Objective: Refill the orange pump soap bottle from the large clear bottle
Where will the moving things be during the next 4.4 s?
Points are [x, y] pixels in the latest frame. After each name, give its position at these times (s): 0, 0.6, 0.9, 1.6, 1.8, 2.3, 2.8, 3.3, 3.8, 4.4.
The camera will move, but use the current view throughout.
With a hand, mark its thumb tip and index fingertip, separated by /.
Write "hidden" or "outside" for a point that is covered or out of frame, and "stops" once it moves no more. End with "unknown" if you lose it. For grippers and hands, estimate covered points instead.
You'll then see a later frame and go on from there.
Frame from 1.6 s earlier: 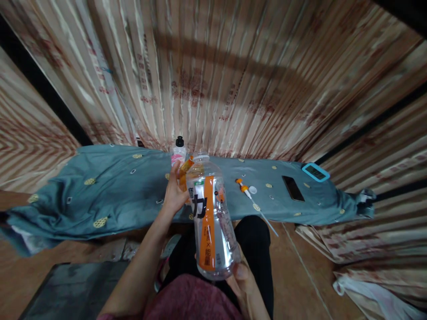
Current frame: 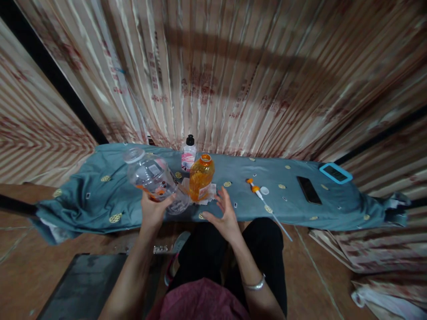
large clear bottle with orange label: [156, 182] [174, 174] stops
orange pump head with tube: [256, 189] [256, 189] [256, 189] [256, 189] [256, 189] [256, 189] [270, 196] outside [368, 185] [255, 131]
left hand: [176, 192]/[160, 187] [187, 186]/[171, 177] [186, 187]/[170, 176] [198, 206]/[180, 184] [206, 203]/[187, 180] [212, 187]/[194, 169] [211, 186]/[199, 174] [211, 186]/[200, 173] stops
right hand: [201, 213]/[221, 187] [191, 187]/[210, 167] [195, 188]/[212, 169] [193, 191]/[214, 166] [196, 195]/[218, 169] [258, 196]/[261, 192] [271, 203]/[273, 205] [397, 248]/[405, 253] [341, 178]/[334, 177] [236, 144]/[241, 139]

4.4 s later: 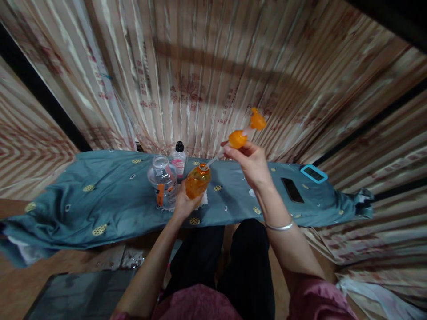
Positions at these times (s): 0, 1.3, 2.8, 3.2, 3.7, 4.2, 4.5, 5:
orange pump head with tube: [238, 140] [203, 163] stops
right hand: [222, 152]/[226, 146] [196, 170]/[201, 165] [194, 170]/[200, 161] [193, 168]/[199, 162] [191, 170]/[199, 162] [193, 171]/[198, 162] [195, 171]/[195, 166] [194, 168]/[197, 161]

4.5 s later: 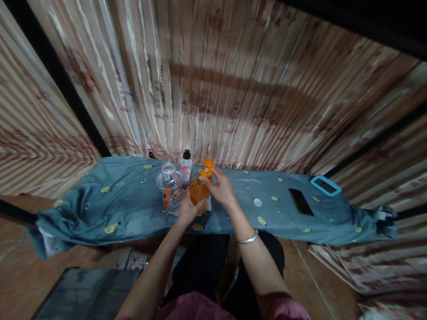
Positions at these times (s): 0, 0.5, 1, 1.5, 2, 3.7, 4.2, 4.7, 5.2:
large clear bottle with orange label: [169, 188] [169, 188] [169, 188] [169, 188] [169, 188] [162, 180] [171, 182] stops
orange soap bottle: [199, 189] [198, 189] [201, 189] [207, 185] [207, 190] [210, 192] [220, 200] stops
orange pump head with tube: [206, 172] [206, 172] [206, 173] [213, 170] [213, 177] [214, 174] [229, 184] stops
left hand: [206, 199]/[196, 187] [206, 199]/[195, 187] [207, 199]/[197, 188] [212, 198]/[203, 186] [212, 204]/[203, 186] [174, 194]/[159, 187] [181, 194]/[168, 186] [179, 197]/[154, 185] [227, 213]/[213, 192]
right hand: [200, 177]/[200, 172] [199, 174]/[203, 168] [219, 200]/[227, 190] [232, 209]/[238, 200] [200, 212]/[215, 188] [199, 209]/[211, 198] [208, 215]/[220, 205] [208, 216]/[219, 204] [211, 211]/[216, 204]

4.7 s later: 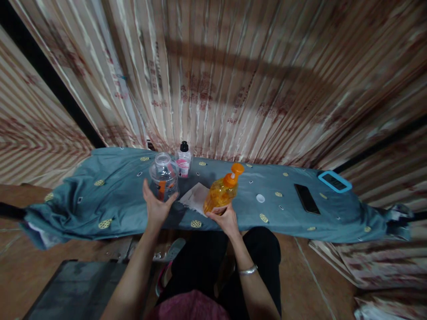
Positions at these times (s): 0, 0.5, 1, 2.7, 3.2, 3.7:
orange soap bottle: [221, 196] [221, 194] [205, 187] hidden hidden [220, 189]
orange pump head with tube: [231, 180] [231, 179] [210, 170] hidden hidden [230, 177]
white tissue: [195, 197] [195, 197] [209, 215] [249, 200] [254, 197] [247, 202]
left hand: [176, 193]/[149, 180] [227, 211]/[213, 188] [212, 201]/[199, 186] unknown
right hand: [207, 213]/[219, 200] [210, 208]/[216, 200] [210, 201]/[212, 193] [212, 191]/[227, 176] [217, 194]/[229, 177] [223, 193]/[236, 177]

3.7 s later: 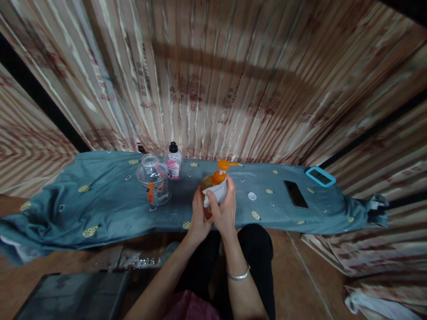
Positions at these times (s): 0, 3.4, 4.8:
orange pump head with tube: [220, 176] hidden [215, 167]
white tissue: [216, 193] [213, 208] [219, 210]
right hand: [212, 192]/[225, 176] [201, 207]/[210, 193] [209, 198]/[213, 192]

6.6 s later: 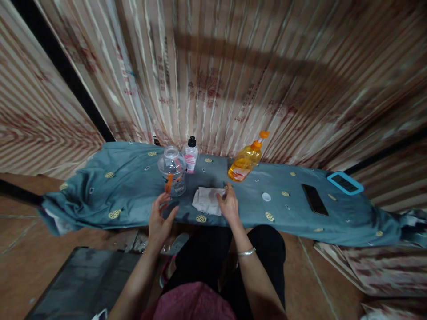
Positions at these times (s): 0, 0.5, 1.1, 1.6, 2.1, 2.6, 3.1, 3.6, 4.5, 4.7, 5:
large clear bottle with orange label: [172, 172] [171, 170] [172, 171] [172, 172] [175, 170] [194, 175] [204, 180] [205, 181] [177, 177] stops
small pink-labeled bottle with black cap: [191, 156] [191, 156] [191, 156] [191, 156] [191, 156] [191, 156] [191, 156] [191, 156] [189, 155] [190, 156] [209, 163]
left hand: [177, 206]/[166, 194] [184, 185]/[159, 167] [183, 185]/[164, 171] [183, 186]/[168, 176] [189, 187]/[174, 177] [205, 193]/[191, 179] [212, 198]/[199, 184] [212, 198]/[200, 183] [186, 193]/[174, 181] [186, 194]/[174, 180] [186, 194]/[165, 177]
right hand: [217, 191]/[224, 182] [216, 200]/[222, 191] [216, 201]/[222, 193] [216, 202]/[222, 193] [216, 202]/[222, 193] [216, 201]/[222, 193] [221, 198]/[226, 190] [222, 197]/[227, 189] [186, 158]/[192, 153] [188, 157]/[193, 158] [206, 164]/[212, 167]

